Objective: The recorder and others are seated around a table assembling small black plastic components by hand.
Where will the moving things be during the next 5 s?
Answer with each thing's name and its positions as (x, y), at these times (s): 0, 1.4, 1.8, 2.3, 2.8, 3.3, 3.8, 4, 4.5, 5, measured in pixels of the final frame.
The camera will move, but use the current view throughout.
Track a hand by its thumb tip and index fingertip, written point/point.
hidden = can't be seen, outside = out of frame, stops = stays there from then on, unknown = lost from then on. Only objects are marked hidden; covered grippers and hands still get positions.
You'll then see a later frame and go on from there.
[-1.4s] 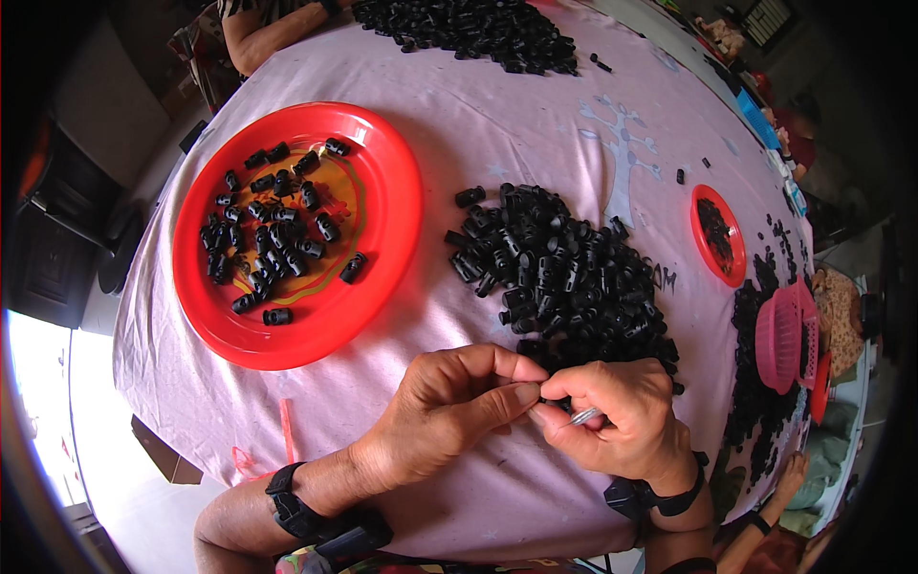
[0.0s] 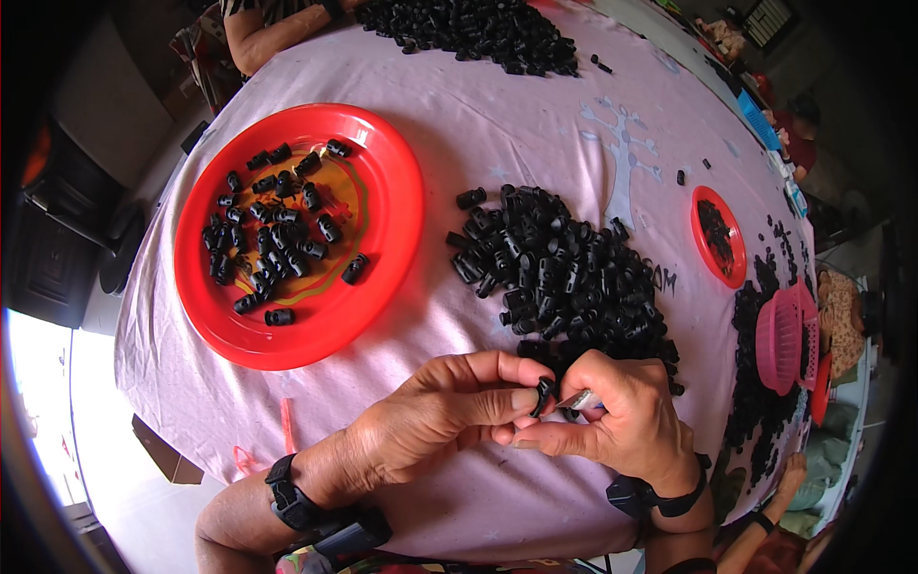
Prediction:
small silver metal blade tool: (577, 402) (570, 401) (573, 400) (570, 406) (574, 398) (573, 399) (573, 399) (574, 399) (585, 404) (605, 400)
right hand: (525, 436)/(572, 399) (520, 433)/(573, 399) (519, 433)/(575, 398) (520, 435)/(572, 402) (518, 435)/(578, 399) (519, 432)/(576, 400) (520, 432)/(574, 398) (521, 433)/(576, 398) (527, 437)/(569, 399) (567, 406)/(558, 367)

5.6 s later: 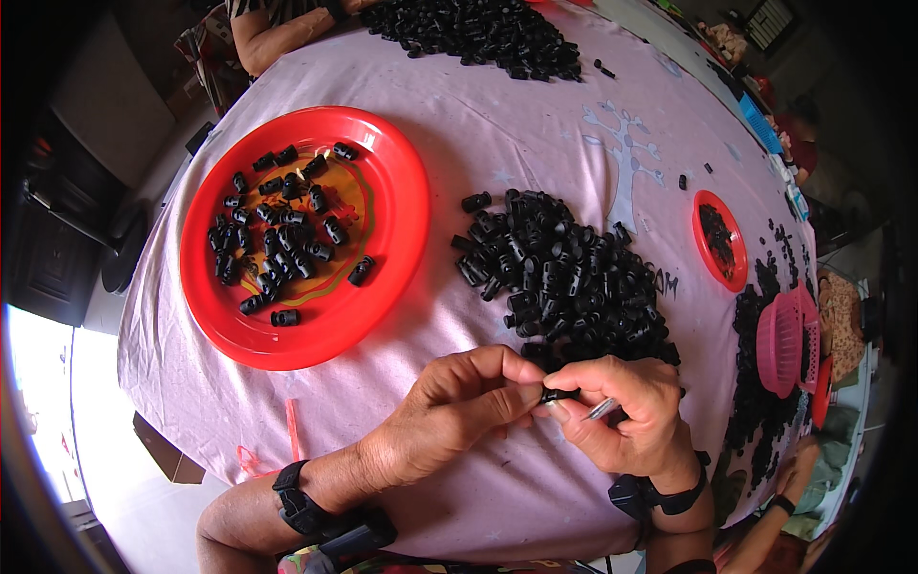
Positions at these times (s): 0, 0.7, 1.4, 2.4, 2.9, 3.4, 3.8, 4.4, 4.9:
small silver metal blade tool: (601, 409) (606, 408) (610, 406) (608, 405) (610, 403) (614, 396) (614, 395) (601, 409) (600, 412)
left hand: (532, 391)/(545, 385) (539, 392)/(552, 386) (535, 393)/(549, 379) (531, 399)/(547, 380) (533, 395)/(550, 378) (524, 375)/(548, 372) (534, 400)/(544, 364) (529, 397)/(532, 386) (528, 399)/(531, 393)

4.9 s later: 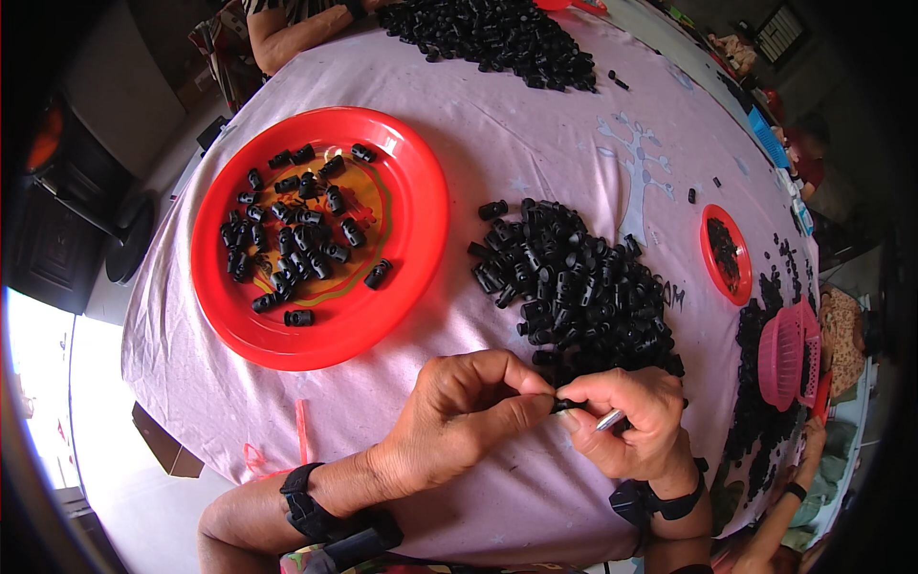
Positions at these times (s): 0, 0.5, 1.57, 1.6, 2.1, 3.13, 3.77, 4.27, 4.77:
left hand: (541, 405)/(544, 399) (539, 373)/(545, 378) (541, 414)/(555, 395) (542, 416)/(555, 396) (548, 410)/(561, 389) (542, 393)/(555, 378) (553, 398)/(566, 382) (553, 407)/(566, 392) (549, 413)/(565, 401)
right hand: (572, 414)/(573, 392) (575, 411)/(577, 389) (582, 410)/(576, 390) (581, 411)/(575, 391) (576, 404)/(579, 382) (573, 416)/(582, 393) (559, 434)/(555, 378) (577, 424)/(574, 397) (577, 413)/(580, 392)

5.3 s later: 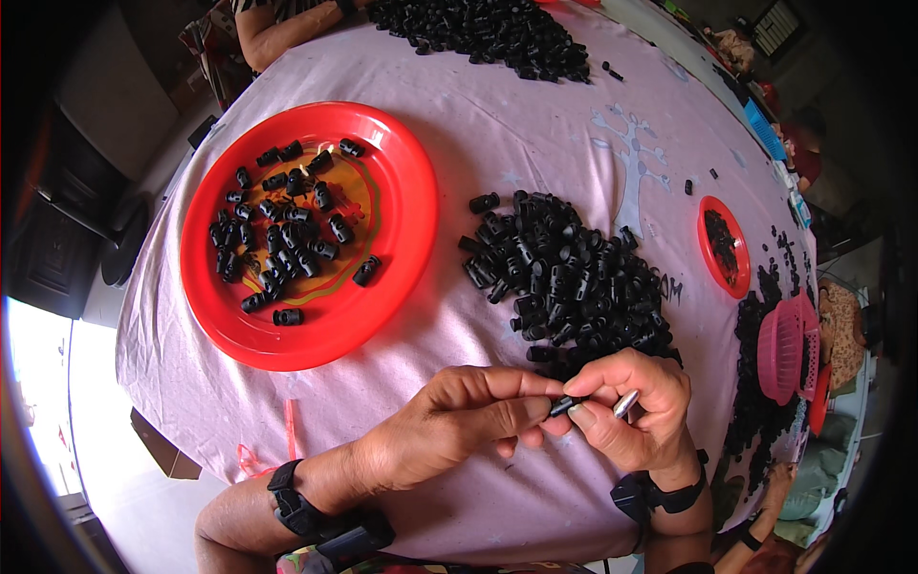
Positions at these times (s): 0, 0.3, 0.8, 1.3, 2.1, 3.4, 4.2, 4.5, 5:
small silver metal blade tool: (625, 403) (623, 407) (592, 411) (585, 413) (581, 407) (580, 407) (610, 411) (618, 404) (629, 404)
left hand: (541, 405)/(566, 390) (538, 413)/(560, 393) (533, 403)/(555, 390) (536, 406)/(557, 391) (543, 399)/(561, 392) (538, 401)/(557, 396) (541, 403)/(563, 406) (543, 402)/(561, 411) (556, 400)/(570, 407)
right hand: (582, 411)/(576, 380) (576, 407)/(577, 388) (534, 439)/(579, 407) (530, 436)/(580, 409) (524, 441)/(583, 406) (522, 441)/(589, 412) (558, 416)/(563, 384) (564, 408)/(563, 389) (576, 401)/(575, 385)

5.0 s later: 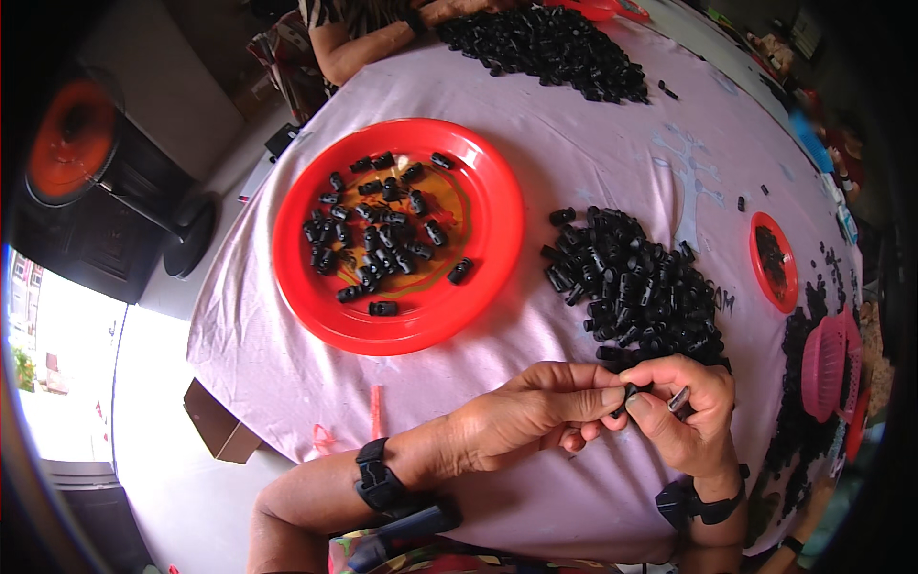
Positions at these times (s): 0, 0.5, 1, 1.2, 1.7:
small silver metal blade tool: (678, 399) (687, 413) (681, 421) (683, 415) (689, 414)
left hand: (617, 391)/(628, 401) (612, 404)/(629, 397) (610, 417)/(631, 400) stops
right hand: (634, 394)/(633, 380) (648, 412)/(642, 378) (642, 420)/(641, 391) (642, 414)/(640, 390) (647, 410)/(643, 389)

